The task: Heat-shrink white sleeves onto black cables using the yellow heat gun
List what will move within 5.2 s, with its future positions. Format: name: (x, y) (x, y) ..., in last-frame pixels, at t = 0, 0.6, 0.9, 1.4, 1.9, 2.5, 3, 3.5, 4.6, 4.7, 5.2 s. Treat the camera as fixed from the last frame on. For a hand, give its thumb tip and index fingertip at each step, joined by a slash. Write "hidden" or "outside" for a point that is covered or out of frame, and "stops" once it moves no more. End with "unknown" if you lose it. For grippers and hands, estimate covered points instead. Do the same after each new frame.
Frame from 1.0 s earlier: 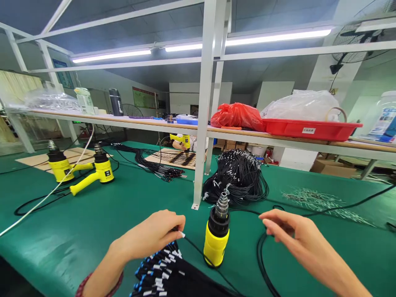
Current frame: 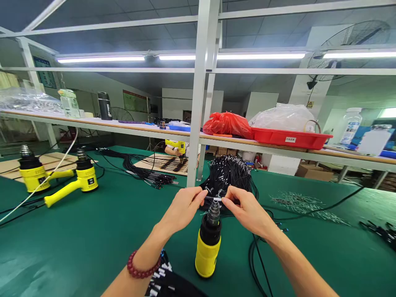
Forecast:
black cable with white sleeve: (217, 199) (216, 198) (216, 197) (216, 199) (216, 197) (215, 197) (218, 194) (301, 220) hidden hidden hidden
black cable with white sleeve: hidden hidden hidden hidden hidden hidden hidden hidden (167, 266) (167, 257) (218, 207)
left hand: (208, 190)/(200, 207) (209, 193)/(203, 203) (208, 194)/(206, 199) (208, 191)/(203, 206) (208, 190)/(203, 204) (207, 190)/(203, 200) (205, 190)/(204, 195) (158, 274)/(165, 274) (160, 266)/(163, 265) (162, 257)/(163, 260) (217, 208)/(215, 215)
right hand: (223, 198)/(231, 207) (223, 198)/(229, 205) (223, 198)/(225, 205) (224, 199)/(225, 206) (225, 198)/(225, 208) (225, 199)/(223, 208) (228, 197)/(228, 206) (294, 237)/(304, 252) (254, 236)/(249, 235) (253, 238)/(247, 236) (229, 209)/(232, 220)

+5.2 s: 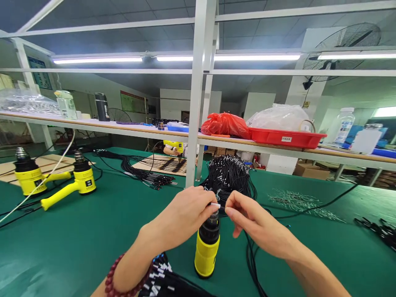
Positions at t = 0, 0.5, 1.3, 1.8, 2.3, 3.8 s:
black cable with white sleeve: (216, 205) (216, 199) (215, 197) (214, 197) (215, 196) (217, 193)
left hand: (215, 207)/(213, 213) (206, 192)/(198, 207) (206, 192)/(202, 204) (205, 188)/(201, 204) (207, 193)/(204, 201) (203, 190)/(203, 195)
right hand: (226, 208)/(230, 218) (222, 197)/(229, 204) (221, 196)/(228, 202) (222, 197)/(221, 205) (224, 197)/(222, 202) (226, 197)/(228, 208)

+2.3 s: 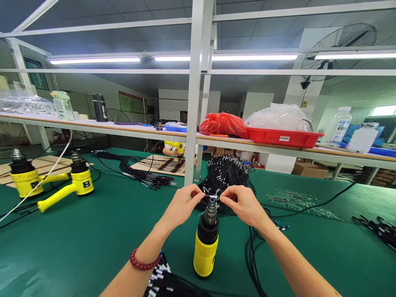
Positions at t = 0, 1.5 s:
right hand: (222, 197)/(220, 202) (224, 197)/(226, 208)

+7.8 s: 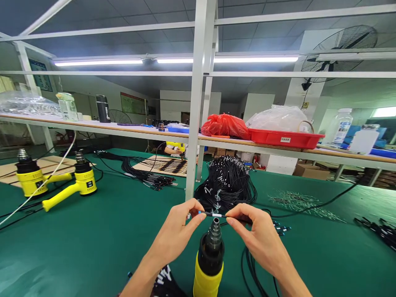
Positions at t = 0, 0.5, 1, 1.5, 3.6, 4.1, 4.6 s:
black cable with white sleeve: (217, 215) (217, 215) (215, 216) (256, 198) hidden hidden hidden
left hand: (206, 211)/(204, 220) (205, 210)/(203, 224) (202, 203)/(195, 226) (188, 220)/(190, 222) unknown
right hand: (229, 216)/(226, 220) (229, 215)/(227, 224) (228, 214)/(230, 234) (267, 207)/(260, 208) unknown

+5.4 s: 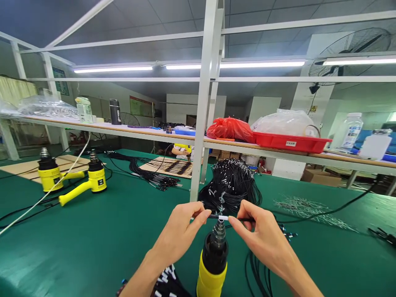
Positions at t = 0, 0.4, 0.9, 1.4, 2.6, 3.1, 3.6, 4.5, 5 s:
left hand: (210, 208)/(203, 228) (211, 208)/(204, 225) (210, 209)/(206, 222) (209, 204)/(205, 227) (209, 207)/(204, 224) (207, 204)/(205, 218) (153, 292)/(162, 284) unknown
right hand: (231, 217)/(245, 227) (231, 216)/(243, 225) (230, 215)/(241, 224) (232, 214)/(233, 227) (233, 215)/(232, 226) (235, 212)/(236, 226) unknown

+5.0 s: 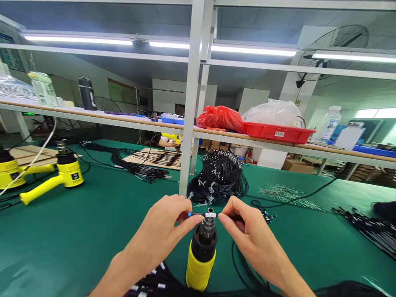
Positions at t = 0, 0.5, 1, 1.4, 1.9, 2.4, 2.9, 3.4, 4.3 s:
black cable with white sleeve: (210, 215) (212, 209) (212, 208) (212, 206) (212, 206) (210, 207) (211, 208) (236, 196) (271, 219)
left hand: (202, 213)/(184, 226) (201, 201)/(191, 221) (202, 201)/(194, 216) (200, 200)/(195, 211) (200, 201)/(196, 211) (198, 198)/(194, 218) (199, 200)/(195, 216) (187, 206)/(184, 217) (146, 266)/(142, 273)
right hand: (221, 214)/(227, 228) (219, 207)/(228, 219) (219, 207)/(226, 216) (221, 207)/(222, 219) (222, 209)/(222, 216) (221, 208)/(219, 217) (223, 210)/(220, 217) (244, 203)/(240, 211) (281, 216)/(278, 218)

